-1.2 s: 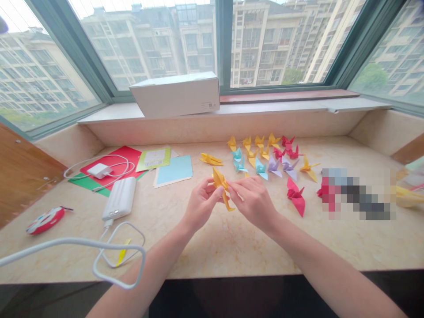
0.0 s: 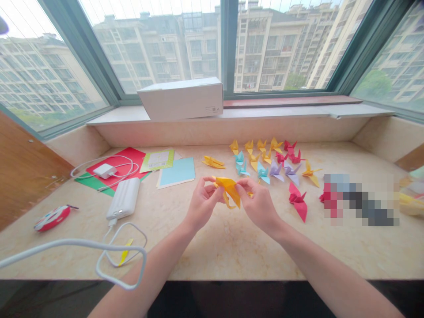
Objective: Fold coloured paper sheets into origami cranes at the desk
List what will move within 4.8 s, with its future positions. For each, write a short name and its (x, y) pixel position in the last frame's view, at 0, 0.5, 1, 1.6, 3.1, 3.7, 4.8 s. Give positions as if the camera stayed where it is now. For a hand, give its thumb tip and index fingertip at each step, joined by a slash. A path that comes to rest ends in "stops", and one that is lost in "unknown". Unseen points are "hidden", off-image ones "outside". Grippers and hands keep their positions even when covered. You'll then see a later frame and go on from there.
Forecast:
left hand: (225, 187)/(217, 183) (224, 189)/(221, 183) (226, 194)/(224, 176) (220, 186)/(219, 181) (213, 185)/(217, 185) (227, 192)/(220, 175) (221, 188)/(219, 177)
right hand: (237, 185)/(234, 188) (236, 187)/(233, 178) (234, 191)/(242, 164) (238, 189)/(233, 183) (237, 189)/(233, 197) (235, 192)/(232, 192) (233, 195)/(228, 182)

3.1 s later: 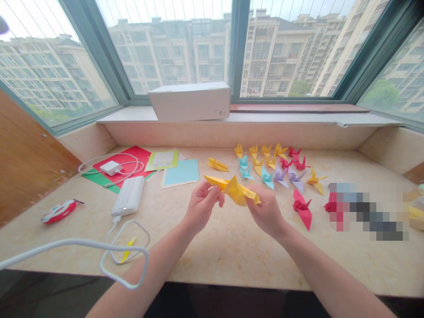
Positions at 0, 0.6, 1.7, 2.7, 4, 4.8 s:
yellow origami crane: (233, 190) (232, 186) (231, 188) (232, 188) (238, 188) (240, 195)
left hand: (220, 187)/(223, 187) (233, 195)/(225, 177) (227, 191)/(224, 179) (223, 185)/(229, 186) (228, 195)/(232, 197) (229, 205)/(235, 204)
right hand: (243, 192)/(238, 200) (240, 196)/(236, 195) (238, 198)/(233, 184) (243, 186)/(241, 189) (248, 180)/(245, 186) (243, 185)/(242, 185)

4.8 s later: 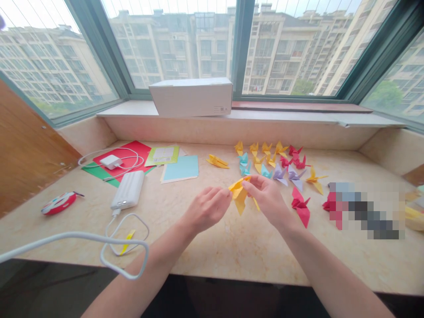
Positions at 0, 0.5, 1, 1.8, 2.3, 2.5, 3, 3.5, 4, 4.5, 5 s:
yellow origami crane: (239, 192) (232, 193) (225, 192) (229, 188) (229, 183) (229, 184) (230, 197) (228, 201) (222, 186) stops
left hand: (228, 201)/(234, 201) (221, 193)/(225, 190) (213, 192)/(222, 190) (227, 197)/(214, 169) (222, 185)/(215, 169) (223, 187)/(220, 170) (221, 185)/(226, 192) (228, 194)/(229, 200) (218, 179)/(218, 187) (218, 178)/(220, 183) (215, 177)/(216, 182)
right hand: (242, 182)/(241, 181) (243, 182)/(243, 186) (235, 198)/(231, 192) (239, 189)/(238, 188) (239, 190)/(239, 177) (240, 187)/(241, 174) (238, 193)/(235, 178) (235, 195)/(232, 181) (241, 186)/(241, 173) (233, 194)/(231, 194) (226, 205)/(226, 190)

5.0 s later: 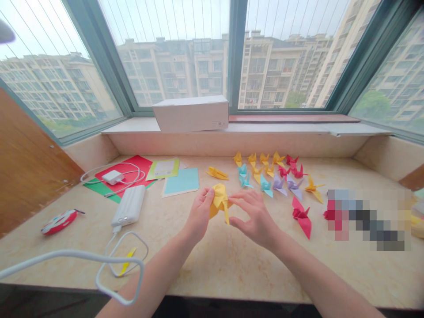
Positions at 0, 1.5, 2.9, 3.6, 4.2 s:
yellow origami crane: (220, 200) (228, 189) (228, 206) (224, 201) (228, 198)
left hand: (216, 189)/(217, 195) (215, 192)/(215, 195) (231, 211)/(228, 196) (220, 204)/(221, 182) (231, 215)/(223, 187)
right hand: (228, 218)/(227, 203) (251, 190)/(242, 196) (236, 202)/(234, 214) (229, 211)/(230, 218) (240, 202)/(236, 202)

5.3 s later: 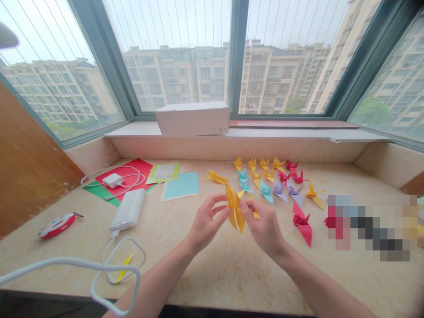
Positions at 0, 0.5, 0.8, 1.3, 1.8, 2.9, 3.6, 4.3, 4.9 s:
yellow origami crane: (234, 207) (236, 200) (231, 205) (236, 205) (239, 209) (231, 206) (227, 196) (229, 199) (234, 200)
left hand: (230, 210)/(230, 199) (222, 206)/(225, 206) (217, 206)/(223, 206) (220, 212)/(229, 211) (224, 218)/(232, 215) (222, 215)/(225, 217) (230, 210)/(225, 211) (230, 207)/(230, 210) (230, 210)/(235, 208)
right hand: (242, 204)/(237, 208) (245, 209)/(238, 207) (240, 216)/(235, 211) (248, 201)/(248, 213) (251, 211)/(249, 219) (238, 212)/(236, 220) (236, 211)/(237, 207) (238, 210)/(237, 207) (243, 202)/(241, 194)

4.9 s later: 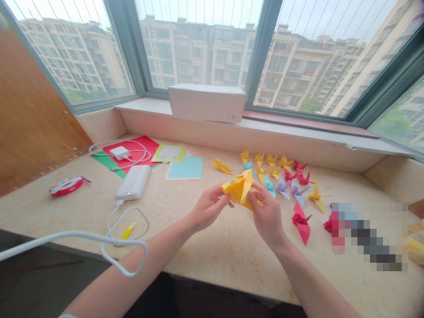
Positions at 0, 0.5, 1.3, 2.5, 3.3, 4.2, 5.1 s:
yellow origami crane: (239, 188) (238, 194) (234, 193) (227, 190) (230, 188) (238, 185) (237, 185)
left hand: (235, 197)/(239, 196) (228, 201)/(230, 204) (229, 197)/(225, 193) (221, 187)/(226, 182) (228, 186)/(229, 187) (227, 192)/(228, 194) (224, 189)/(226, 189)
right hand: (247, 192)/(246, 184) (251, 187)/(238, 192) (255, 185)/(251, 186) (238, 206)/(233, 203) (237, 201)/(241, 185) (248, 193)/(243, 194) (247, 192)/(242, 192)

